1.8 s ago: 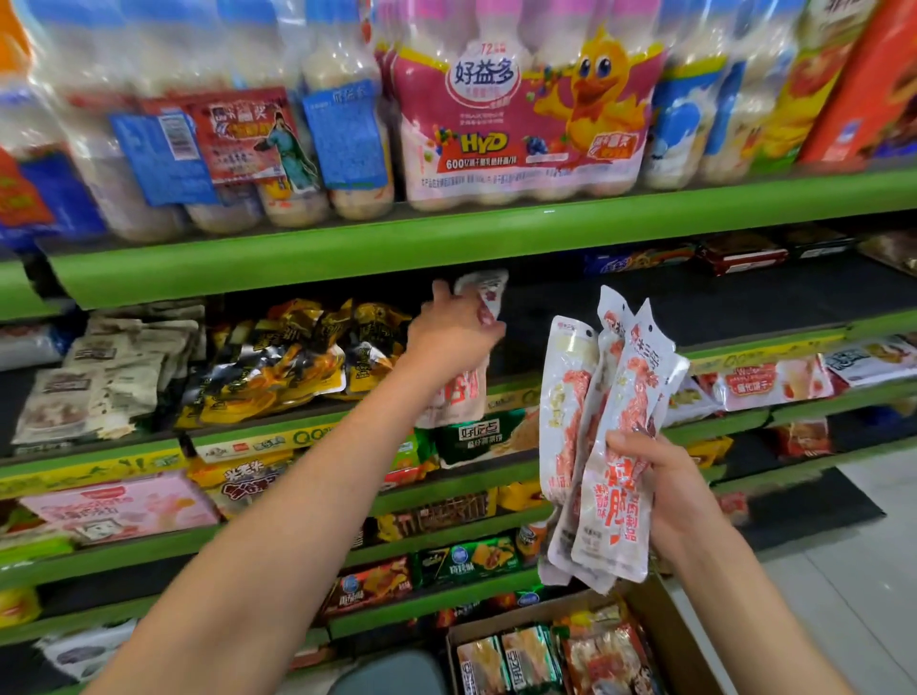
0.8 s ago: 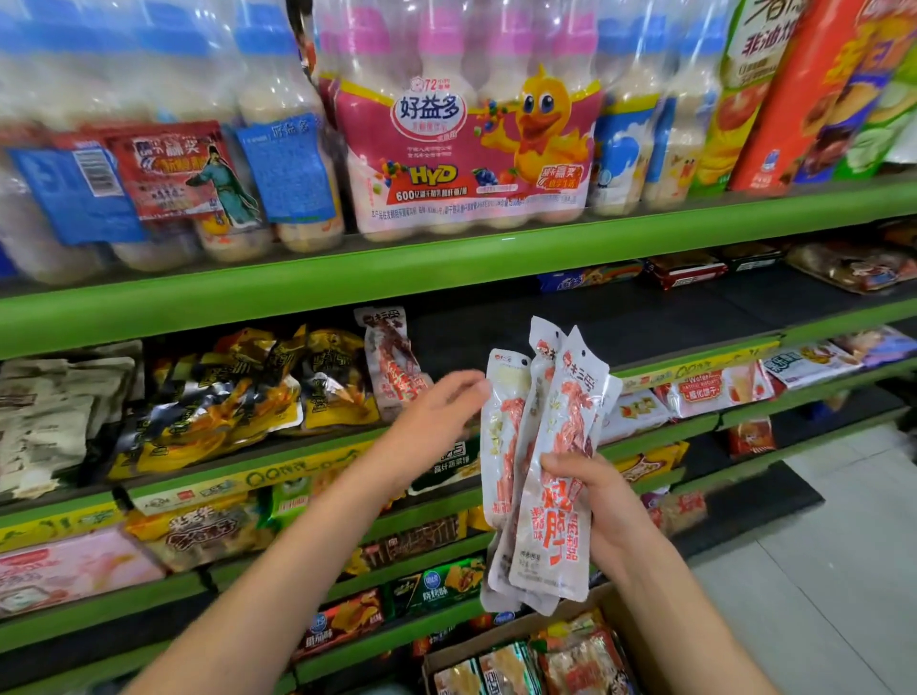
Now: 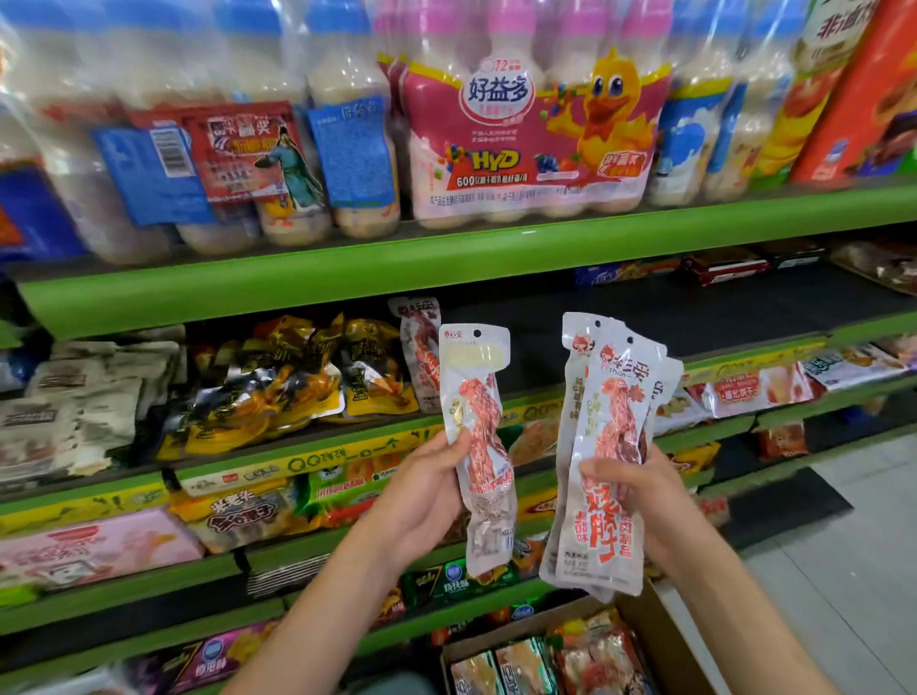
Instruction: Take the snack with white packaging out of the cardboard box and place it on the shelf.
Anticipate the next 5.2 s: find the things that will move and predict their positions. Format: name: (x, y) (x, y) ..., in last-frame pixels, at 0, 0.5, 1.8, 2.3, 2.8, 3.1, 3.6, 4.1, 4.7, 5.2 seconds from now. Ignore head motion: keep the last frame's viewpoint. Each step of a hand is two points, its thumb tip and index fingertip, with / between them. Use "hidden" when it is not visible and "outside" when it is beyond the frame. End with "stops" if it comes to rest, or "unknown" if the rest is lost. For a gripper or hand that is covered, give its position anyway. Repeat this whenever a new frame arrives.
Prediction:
white snack packet: (480, 444) (484, 439) (483, 460) (475, 462) (487, 464) (504, 409) (477, 348) (471, 342) (483, 344) (483, 344)
white snack packet: (613, 459) (604, 460) (619, 487) (637, 499) (647, 499) (663, 494) (680, 497) (647, 475) (641, 460) (598, 430)
white snack packet: (575, 430) (563, 433) (578, 457) (593, 461) (604, 463) (622, 454) (638, 457) (606, 442) (602, 410) (637, 402)
left hand: (474, 435)/(489, 414) (480, 432)/(491, 404) (471, 405)/(487, 400) (477, 411)/(529, 424) (483, 424)/(525, 412) (505, 377)/(516, 384) (470, 323)/(468, 315) (506, 344)/(495, 326) (615, 416)/(610, 416) (575, 409)/(575, 427)
right hand: (572, 474)/(581, 423) (566, 482)/(568, 429) (584, 505)/(581, 451) (594, 521)/(588, 458) (605, 520)/(602, 456) (623, 514)/(617, 446) (650, 507)/(635, 450) (617, 487)/(604, 445) (605, 462)/(598, 418) (622, 439)/(614, 422)

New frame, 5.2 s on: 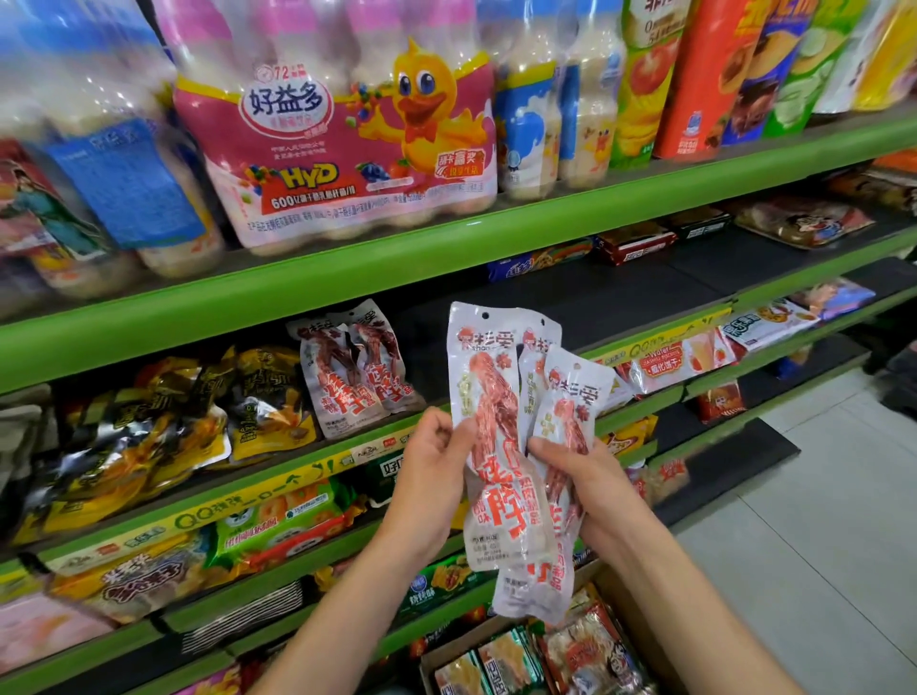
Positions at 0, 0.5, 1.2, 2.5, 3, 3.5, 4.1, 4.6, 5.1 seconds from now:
white snack packet: (496, 437) (479, 431) (480, 434) (422, 444) (435, 442) (447, 441) (438, 329) (436, 340) (425, 339)
white snack packet: (536, 401) (535, 394) (537, 395) (549, 393) (556, 392) (552, 394) (568, 399) (567, 402) (553, 404)
white snack packet: (559, 480) (561, 476) (563, 477) (573, 483) (579, 482) (575, 482) (591, 488) (592, 491) (579, 487)
left hand: (471, 418)/(472, 437) (455, 421)/(457, 401) (458, 419)/(459, 397) (420, 401)/(493, 439) unknown
right hand: (520, 443)/(520, 423) (527, 441)/(527, 416) (532, 440)/(531, 414) (545, 447)/(544, 416) (551, 447)/(548, 419) (547, 447)/(547, 419) (564, 452)/(563, 427) (566, 454)/(563, 426) (556, 448)/(557, 429)

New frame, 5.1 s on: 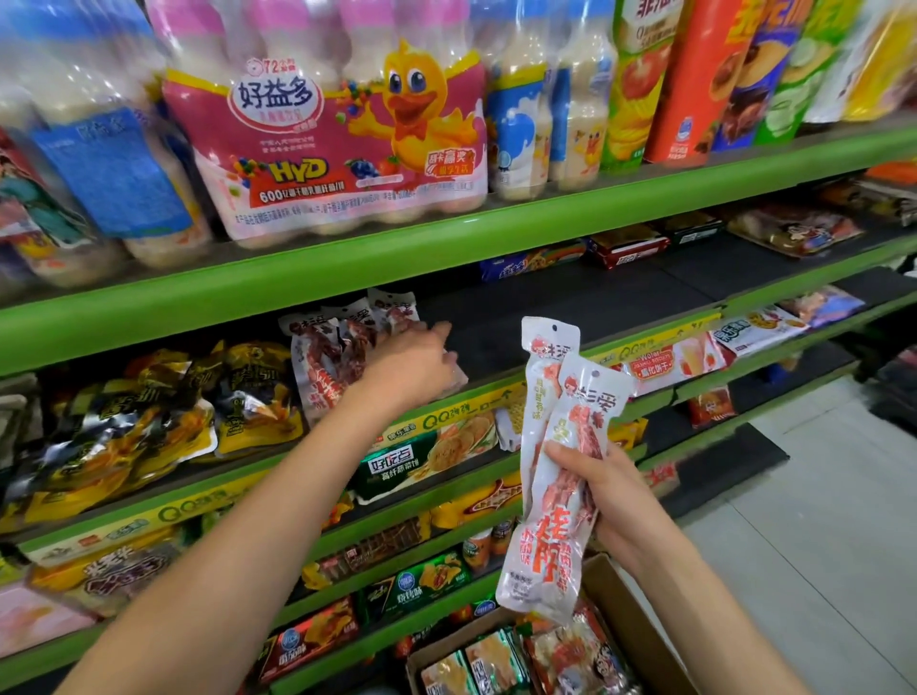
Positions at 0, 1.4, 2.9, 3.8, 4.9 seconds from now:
white snack packet: (542, 404) (487, 454) (519, 480) (502, 456) (511, 451)
white snack packet: (565, 487) (554, 454) (572, 471) (597, 469) (612, 467)
left hand: (453, 348)/(446, 318) (480, 439)/(496, 425) (527, 425)/(515, 401) (494, 422)/(514, 407) (493, 410)/(544, 423)
right hand: (543, 448)/(545, 430) (550, 444)/(549, 395) (547, 428)/(545, 412) (590, 437)/(564, 430) (615, 423)/(564, 428)

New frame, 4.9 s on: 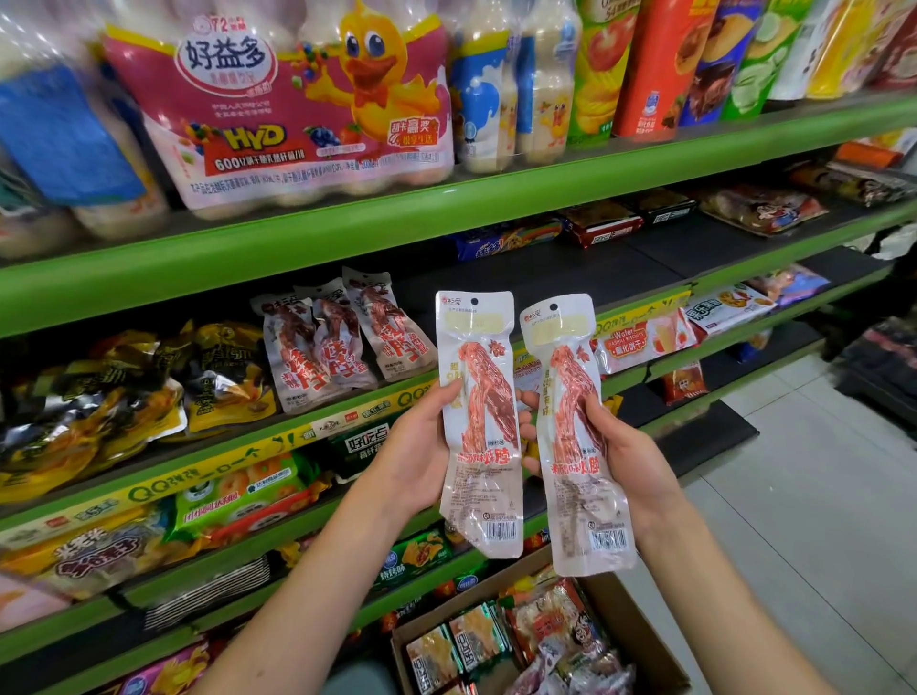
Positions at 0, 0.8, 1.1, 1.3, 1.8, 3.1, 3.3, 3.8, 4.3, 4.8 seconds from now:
white snack packet: (481, 423) (438, 389) (395, 330) (399, 326) (430, 321) (426, 304) stops
white snack packet: (576, 434) (511, 396) (466, 311) (458, 301) (466, 297) (464, 293) (471, 297) stops
bunch of white snack packets: hidden hidden hidden hidden hidden hidden (566, 689) (566, 689) (566, 689) outside
left hand: (465, 384)/(514, 396) (471, 341)/(459, 331) (435, 281)/(393, 281) (439, 276)/(411, 279) (430, 292)/(414, 295) (444, 325)/(433, 305) (482, 421)/(482, 403) (523, 606)/(526, 600) outside/(555, 694) outside
right hand: (581, 393)/(533, 399) (496, 381)/(482, 347) (453, 300)/(449, 281) (452, 292)/(451, 284) (476, 322)/(464, 310) (479, 345)/(475, 326) (514, 425)/(507, 405) (594, 600)/(581, 596) (615, 681)/(612, 688) (608, 687)/(609, 679)

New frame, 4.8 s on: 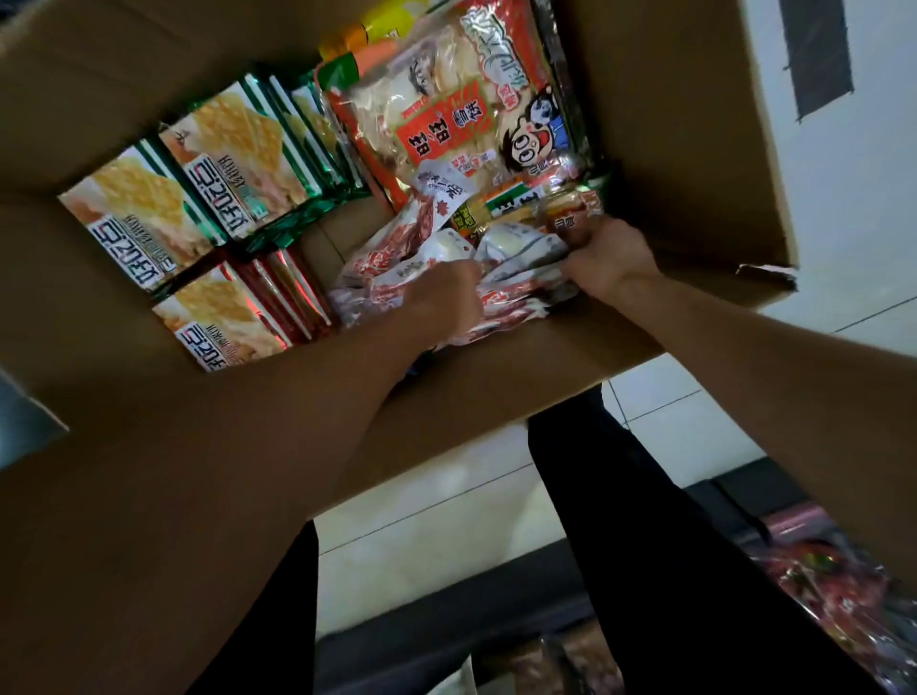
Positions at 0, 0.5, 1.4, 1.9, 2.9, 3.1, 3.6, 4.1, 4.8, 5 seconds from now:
bunch of white snack packets: (504, 284) (500, 288) (482, 211) hidden hidden hidden hidden hidden hidden hidden
left hand: (467, 299)/(472, 285) (493, 351)/(452, 273) (462, 303)/(456, 242) unknown
right hand: (560, 259)/(567, 239) (522, 254)/(529, 266) (516, 210)/(459, 223) unknown

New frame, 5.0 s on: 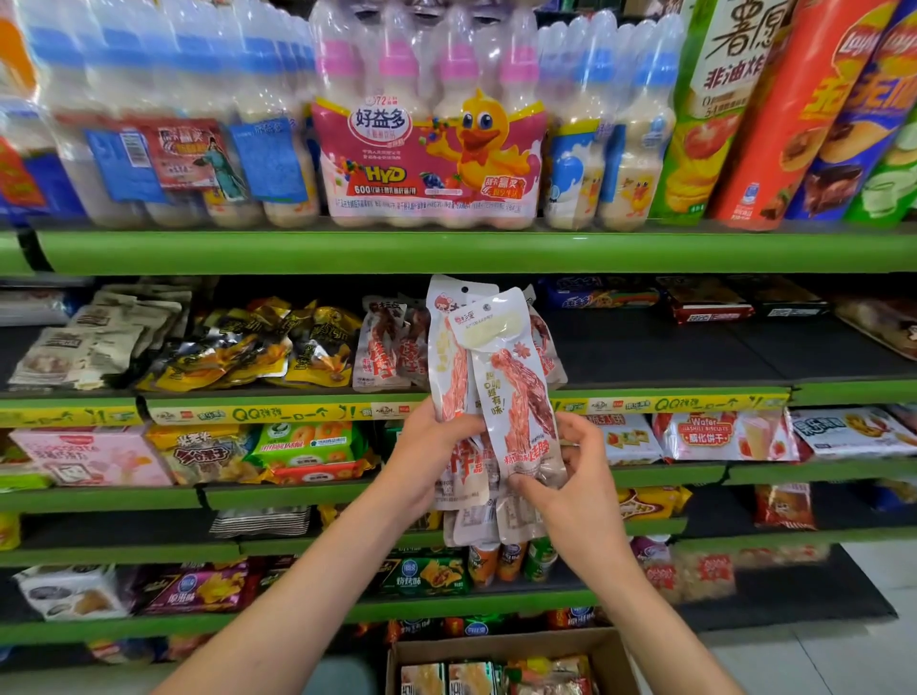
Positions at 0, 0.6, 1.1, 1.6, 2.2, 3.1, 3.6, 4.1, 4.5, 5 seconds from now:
white snack packet: (513, 398) (523, 397) (533, 398) (571, 416) (565, 415) (499, 326) (477, 333) (503, 340) stops
bunch of white snack packets: (458, 401) (467, 398) (481, 396) (453, 408) (457, 400) (387, 393) (388, 397) (434, 396) (446, 396) (442, 399)
left hand: (486, 425)/(485, 399) (492, 420)/(491, 392) (516, 416)/(513, 386) (468, 423)/(466, 403) (474, 412)/(468, 393) (401, 399)/(396, 383) (403, 400)/(399, 388) (441, 398)/(440, 383) (454, 411)/(447, 387) (449, 422)/(445, 394)
right hand: (507, 472)/(551, 416) (513, 466)/(557, 420) (511, 458)/(532, 410) (576, 448)/(555, 434) (575, 443)/(553, 431) (496, 313)/(502, 316) (486, 359)/(485, 342) (468, 470)/(469, 459) (492, 479)/(484, 465) (487, 484)/(478, 463)

